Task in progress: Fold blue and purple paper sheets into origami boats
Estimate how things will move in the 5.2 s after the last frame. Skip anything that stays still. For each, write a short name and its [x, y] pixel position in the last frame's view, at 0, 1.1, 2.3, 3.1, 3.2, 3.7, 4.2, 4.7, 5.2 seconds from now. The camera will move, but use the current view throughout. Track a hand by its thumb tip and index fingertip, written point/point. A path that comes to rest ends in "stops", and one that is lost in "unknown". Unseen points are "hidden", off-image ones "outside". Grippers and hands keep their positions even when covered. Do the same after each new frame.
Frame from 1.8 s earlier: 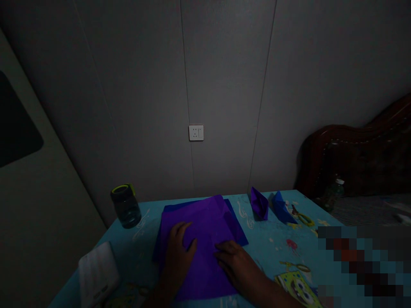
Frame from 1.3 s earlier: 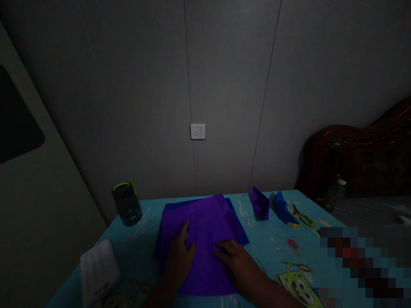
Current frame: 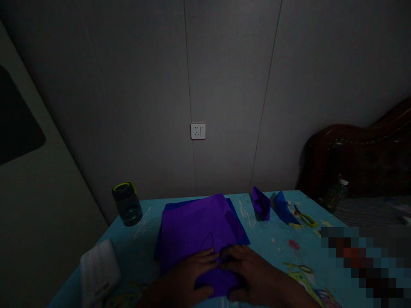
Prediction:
purple paper folded into a boat: [213, 269] [216, 268] [223, 266] [219, 257] [222, 249] [224, 234] [221, 242] [223, 233] [219, 237]
left hand: [211, 296]/[222, 262] [199, 268]/[216, 254] [212, 259]/[207, 238] unknown
right hand: [232, 307]/[218, 269] [226, 258]/[223, 247] [233, 243]/[233, 229] [241, 234]/[240, 246] [244, 228]/[242, 240] [247, 223]/[239, 226] [243, 233]/[242, 235] [244, 230]/[241, 227] [239, 228]/[239, 213]

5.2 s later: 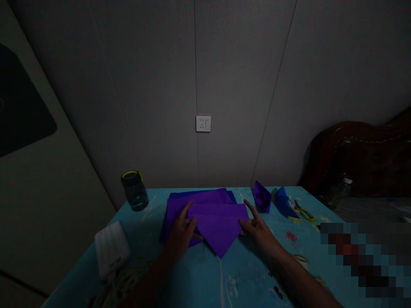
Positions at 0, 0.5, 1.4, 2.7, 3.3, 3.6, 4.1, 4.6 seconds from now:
purple paper folded into a boat: [220, 224] [221, 233] [219, 216] [217, 218] [220, 226] [221, 240] [225, 239] [223, 232]
left hand: [198, 217]/[191, 204] [195, 220]/[195, 216] [196, 218]/[199, 217] [220, 248]/[224, 224] [209, 230]/[214, 223] [209, 235]/[214, 231] [212, 232]/[214, 228] [209, 230]/[203, 212]
right hand: [240, 218]/[240, 204] [243, 222]/[239, 222] [241, 217]/[235, 213] [224, 231]/[218, 230] [229, 235]/[233, 210] [234, 258]/[226, 232] [235, 226]/[233, 235] [236, 232]/[231, 226]

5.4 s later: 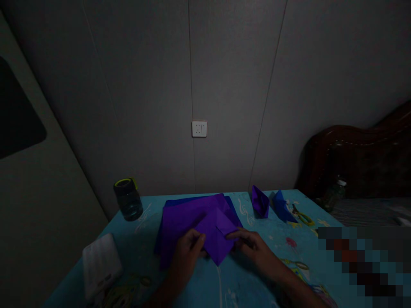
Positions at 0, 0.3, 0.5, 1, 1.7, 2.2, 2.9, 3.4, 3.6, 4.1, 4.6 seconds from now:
purple paper folded into a boat: [216, 234] [217, 238] [218, 242] [219, 244] [218, 239] [221, 238] [219, 241] [221, 249] [216, 251] [224, 267] [213, 238]
left hand: [206, 235]/[202, 242] [206, 235]/[198, 222] [206, 237]/[202, 229] [204, 244]/[205, 239] [213, 241]/[211, 240] [215, 248]/[212, 228] [214, 246]/[213, 231] [218, 249]/[220, 239] [213, 249]/[210, 238] [214, 256]/[216, 246] [197, 230]/[195, 231]
right hand: [233, 240]/[226, 240] [231, 237]/[227, 228] [232, 237]/[227, 227] [235, 244]/[227, 235] [230, 236]/[232, 248] [223, 250]/[219, 230] [233, 246]/[224, 228] [236, 246]/[222, 241] [229, 254]/[218, 243] [230, 244]/[229, 250] [228, 247]/[228, 243]

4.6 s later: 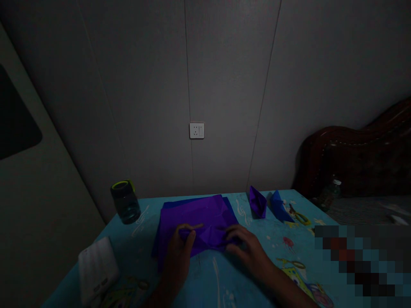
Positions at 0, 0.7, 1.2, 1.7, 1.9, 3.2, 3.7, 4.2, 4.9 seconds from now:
purple paper folded into a boat: [211, 239] [212, 250] [215, 255] [208, 250] [207, 258] [209, 258] [218, 245] [218, 241] [215, 253]
left hand: [194, 232]/[192, 232] [214, 254]/[215, 250] [212, 248]/[212, 250] [207, 240]/[208, 233] [207, 239]/[211, 241] [210, 242]/[211, 238] [219, 257]/[219, 235] [208, 259]/[213, 241] [217, 251]/[216, 230]
right hand: [225, 248]/[225, 244] [221, 252]/[220, 244] [221, 256]/[223, 263] [216, 266]/[209, 242] [217, 256]/[214, 234] [216, 274]/[215, 247] [220, 255]/[216, 236] [220, 257]/[213, 238] [220, 248]/[222, 225]

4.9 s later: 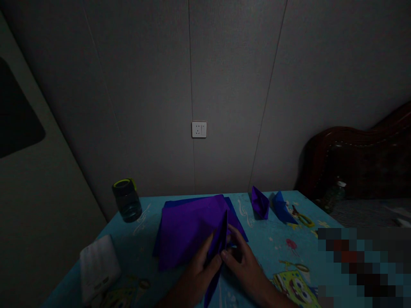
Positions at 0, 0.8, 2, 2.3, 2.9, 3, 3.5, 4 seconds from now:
purple paper folded into a boat: [218, 254] [205, 239] [292, 248] [305, 249] stops
left hand: [220, 252]/[218, 230] [200, 231]/[197, 221] [198, 238]/[205, 236] [196, 237]/[202, 236] [196, 237]/[202, 236] [196, 237]/[203, 237] [185, 231]/[186, 224] [177, 228]/[174, 220]
right hand: [222, 249]/[224, 225] [213, 280]/[211, 240] unknown

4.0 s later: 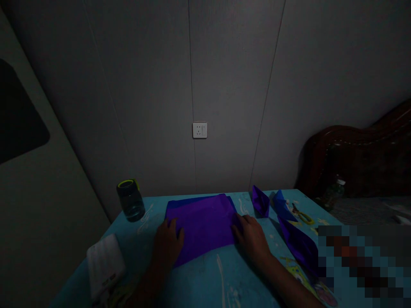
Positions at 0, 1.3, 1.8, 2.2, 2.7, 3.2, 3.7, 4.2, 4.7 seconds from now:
creased purple paper sheet: [202, 227] [212, 225] [212, 217] [224, 235] [223, 242] [227, 253] [223, 250] [212, 240] [221, 238]
left hand: [180, 227]/[178, 220] [183, 220]/[179, 209] unknown
right hand: [235, 227]/[235, 217] [245, 213]/[248, 208] [252, 213]/[246, 208] [242, 215]/[242, 210] [237, 228]/[234, 216] [242, 229]/[240, 225] [242, 223]/[237, 219] [237, 225]/[232, 219] [237, 222]/[237, 215]

